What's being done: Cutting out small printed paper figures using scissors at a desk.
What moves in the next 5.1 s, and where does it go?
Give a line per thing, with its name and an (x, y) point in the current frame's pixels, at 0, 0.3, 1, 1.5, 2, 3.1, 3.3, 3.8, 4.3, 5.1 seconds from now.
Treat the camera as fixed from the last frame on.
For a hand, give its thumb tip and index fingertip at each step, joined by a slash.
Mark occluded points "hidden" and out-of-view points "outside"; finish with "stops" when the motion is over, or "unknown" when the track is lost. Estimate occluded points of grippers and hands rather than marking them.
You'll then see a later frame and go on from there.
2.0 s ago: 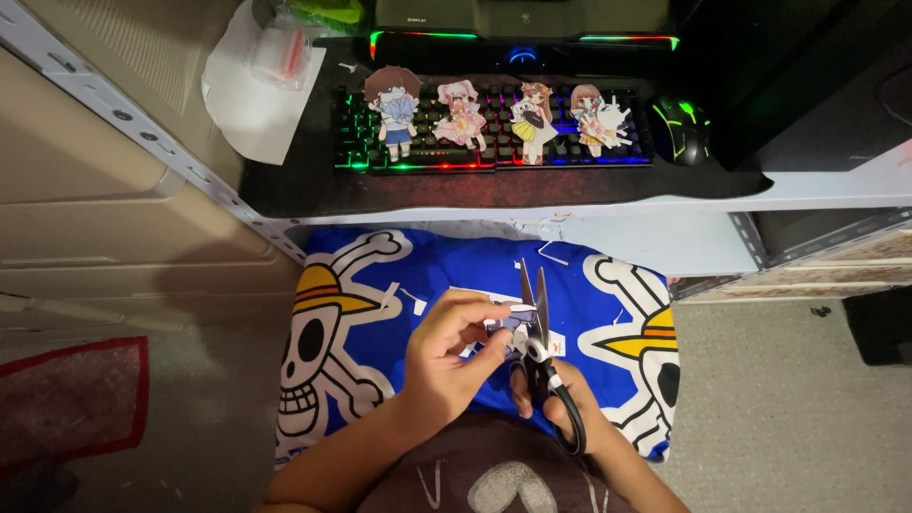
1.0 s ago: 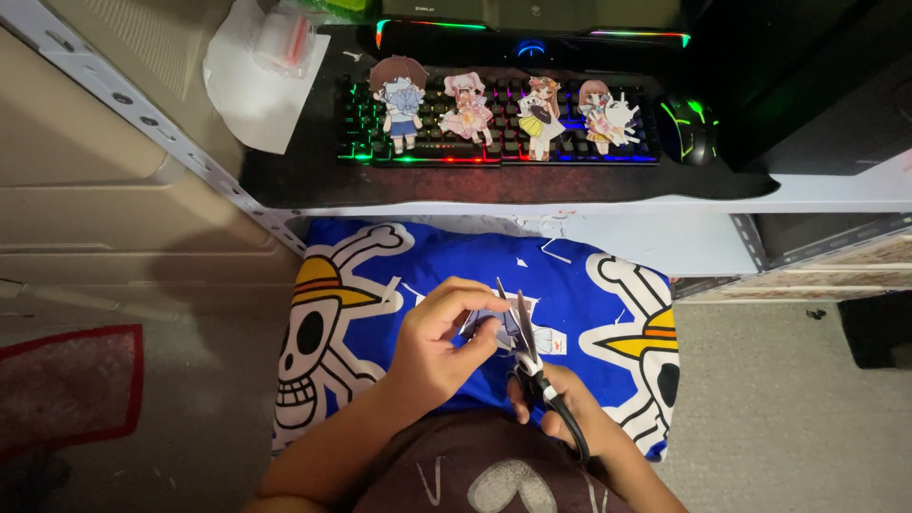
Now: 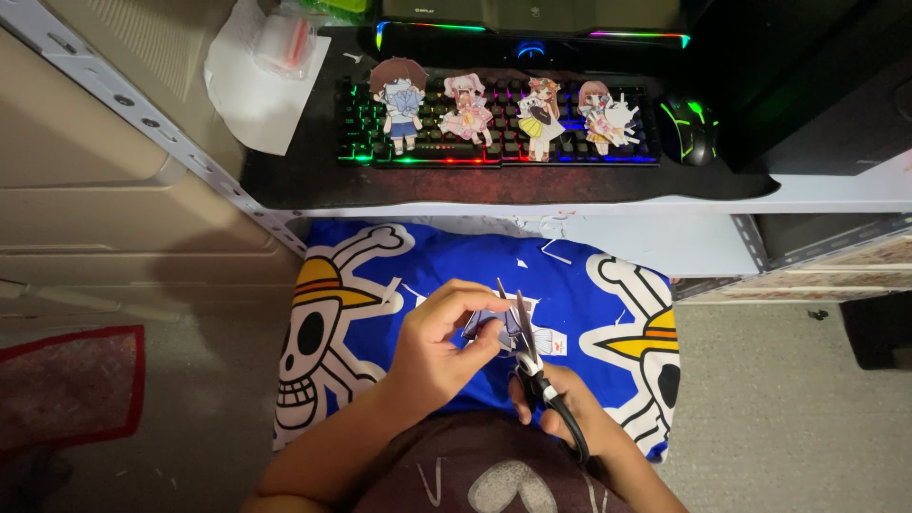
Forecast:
left hand: (496, 322)/(508, 309) (498, 320)/(503, 303) (497, 318)/(501, 297) (499, 318)/(499, 298) (496, 318)/(496, 298) (487, 315)/(492, 296) (485, 315)/(491, 296) (492, 315)/(496, 294) (492, 312)/(496, 291) (489, 316)/(491, 288)
right hand: (550, 418)/(524, 410) (551, 416)/(525, 409) (552, 418)/(531, 414) (548, 419)/(527, 412) (546, 419)/(526, 415) (535, 421)/(529, 420) (540, 421)/(532, 419) (541, 421)/(529, 416) (532, 419)/(527, 415) (553, 417)/(523, 414)

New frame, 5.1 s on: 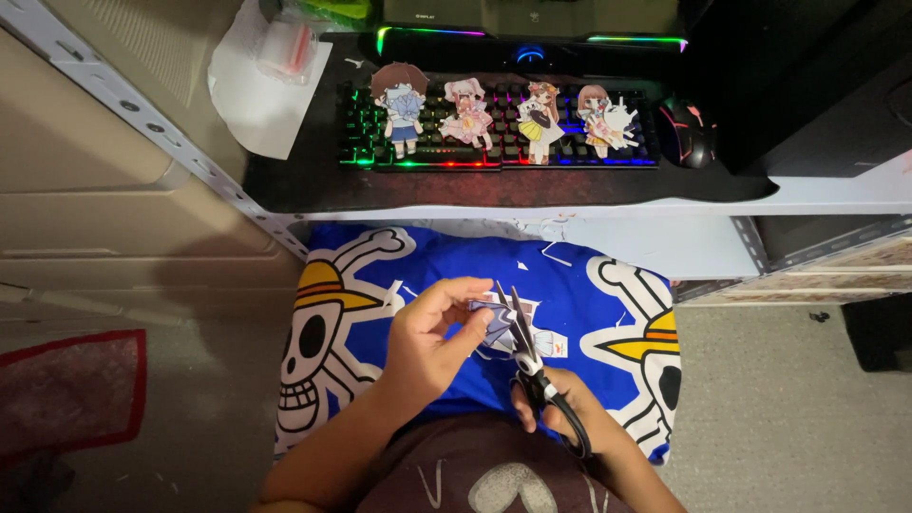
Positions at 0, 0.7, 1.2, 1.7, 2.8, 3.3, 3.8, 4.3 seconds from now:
black-handled scissors: (530, 365) (596, 304) (592, 298) (526, 368) (528, 371) (526, 372) (526, 375) (534, 374)
small blue-purple paper clothing cutout: (496, 322) (512, 335) (507, 325) (498, 322) stops
left hand: (489, 316)/(490, 288) (512, 336)/(497, 310) (503, 337)/(492, 332) (496, 333)/(483, 333) (497, 336)/(486, 336) (496, 337)/(484, 338) (497, 339)/(485, 340) (488, 332)/(480, 337)
right hand: (552, 416)/(523, 414) (535, 349)/(531, 334) (531, 340)/(537, 334) (541, 429)/(511, 399) (551, 424)/(535, 417) (549, 428)/(536, 419) (553, 431)/(530, 417) (564, 429)/(522, 412)

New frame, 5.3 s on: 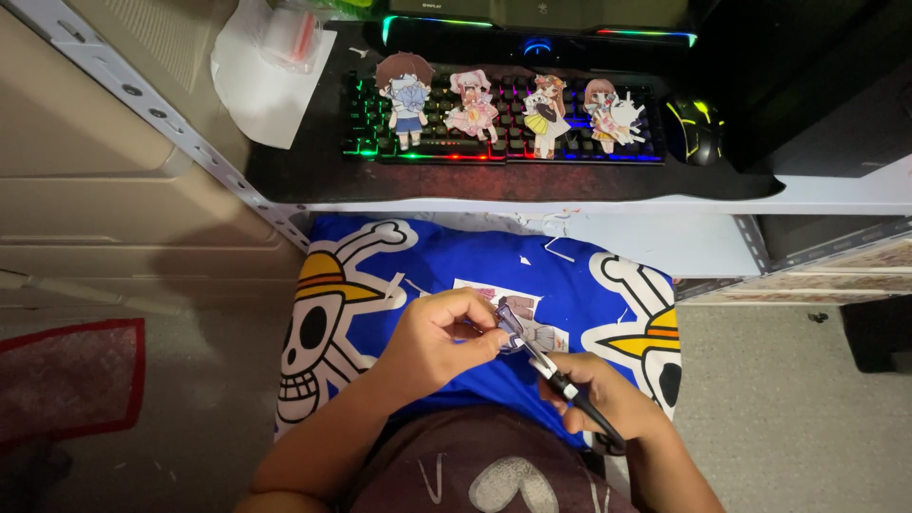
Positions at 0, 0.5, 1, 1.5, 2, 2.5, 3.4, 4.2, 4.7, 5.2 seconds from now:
black-handled scissors: (544, 366) (545, 365) (543, 365) (542, 364) (543, 362) (542, 361) (534, 358) (528, 355) stops
right hand: (576, 422)/(559, 406) (571, 418)/(562, 405) (573, 423)/(551, 402) (575, 423)/(553, 402) (571, 418)/(551, 402) (547, 407)/(554, 400) (565, 410)/(539, 399) (556, 404)/(532, 398) (551, 401)/(529, 396) (562, 398)/(515, 394)

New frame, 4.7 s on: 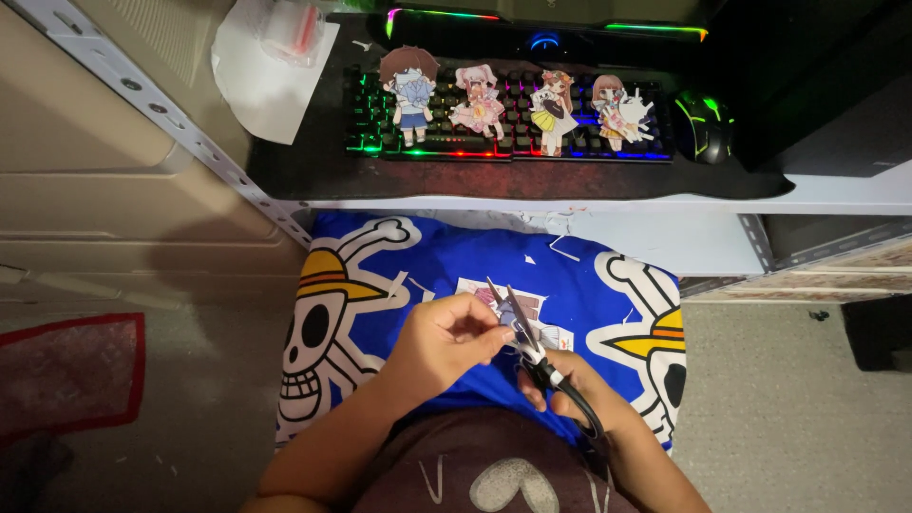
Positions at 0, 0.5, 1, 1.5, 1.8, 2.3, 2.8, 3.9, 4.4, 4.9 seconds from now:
black-handled scissors: (532, 352) (534, 351) (534, 350) (531, 349) (529, 348) (528, 349) (527, 349) (586, 301) (600, 304) (607, 302)
small blue-purple paper clothing cutout: (509, 319) (513, 321) (515, 327) (519, 328) (523, 329) (527, 331) (528, 331) (519, 340) (525, 334) (523, 346)
left hand: (509, 336)/(497, 341) (512, 324)/(497, 336) (513, 329)/(500, 339) (521, 333)/(502, 349) (525, 341)/(504, 354) (509, 324)/(499, 338) (512, 326)/(500, 342) (516, 333)/(516, 327) (521, 336)/(520, 328) (521, 335)/(520, 321)
right hand: (559, 404)/(535, 398) (571, 402)/(521, 396) (571, 395)/(515, 391) (568, 391)/(514, 390) (562, 392)/(512, 391) (558, 396)/(511, 394) (556, 393)/(513, 394) (524, 345)/(536, 332) (533, 340)/(547, 327) (537, 343)/(551, 331)

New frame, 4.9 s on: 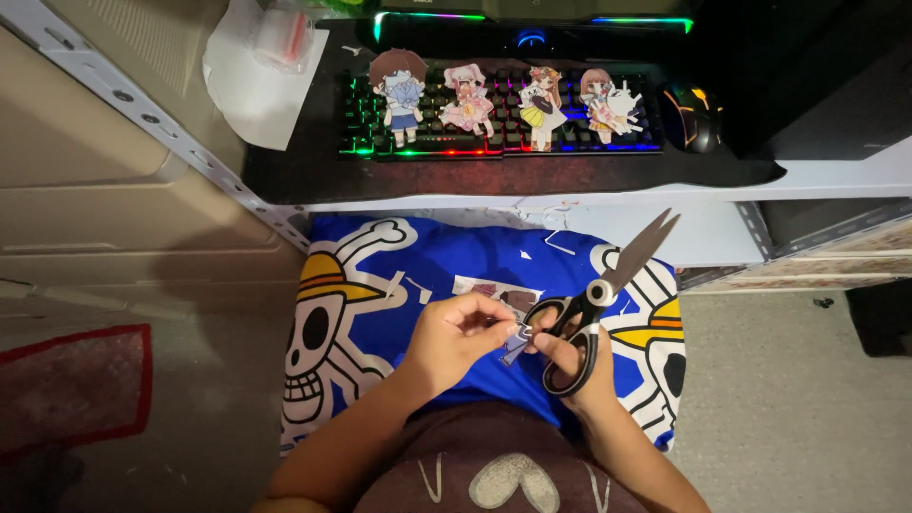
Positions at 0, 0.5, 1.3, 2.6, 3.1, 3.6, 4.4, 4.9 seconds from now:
black-handled scissors: (598, 294) (579, 289) (533, 358) (522, 362) stops
small blue-purple paper clothing cutout: (517, 341) (500, 316) (489, 306) (495, 320) (493, 321) (495, 320) (502, 316) (501, 311)
left hand: (514, 329)/(513, 315) (506, 317)/(507, 295) (496, 324)/(476, 292) (494, 321)/(498, 315) (490, 321)/(492, 316) (490, 322)/(494, 316) (492, 326)/(494, 316) (496, 333)/(493, 322)
right hand: (530, 337)/(544, 324) (531, 336)/(530, 329) (563, 407)/(534, 399) (548, 414)/(515, 400) (541, 414)/(514, 404) (540, 411)/(510, 399) stops

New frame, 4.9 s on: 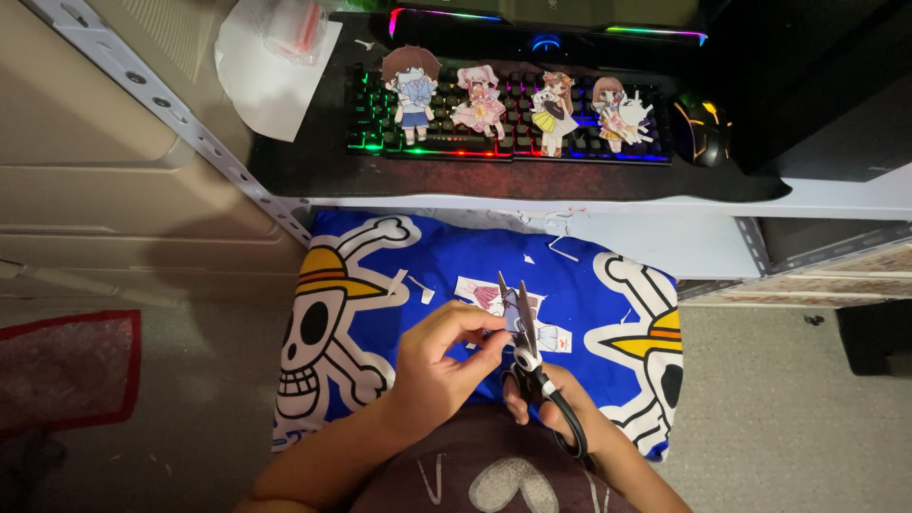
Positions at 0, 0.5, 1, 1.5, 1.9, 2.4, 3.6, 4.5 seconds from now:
black-handled scissors: (529, 359) (527, 359) (537, 349) (621, 318) (617, 319) (614, 315) (606, 304) (597, 299)
small blue-purple paper clothing cutout: (512, 313) (511, 314) (501, 305) (526, 331) (527, 336) (529, 336) (514, 319) (514, 326)
left hand: (505, 336)/(502, 325) (505, 336)/(501, 326) (487, 322)/(483, 311) (513, 346)/(512, 333) (516, 350)/(515, 337) (517, 350)/(516, 338) (512, 333)/(504, 307) (515, 342)/(511, 313)
right hand: (547, 410)/(518, 407) (546, 410)/(521, 408) (551, 398)/(515, 391) (534, 350)/(546, 334) (527, 355)/(539, 334) (527, 351)/(541, 331) (533, 343)/(542, 322) (517, 335)/(534, 317)

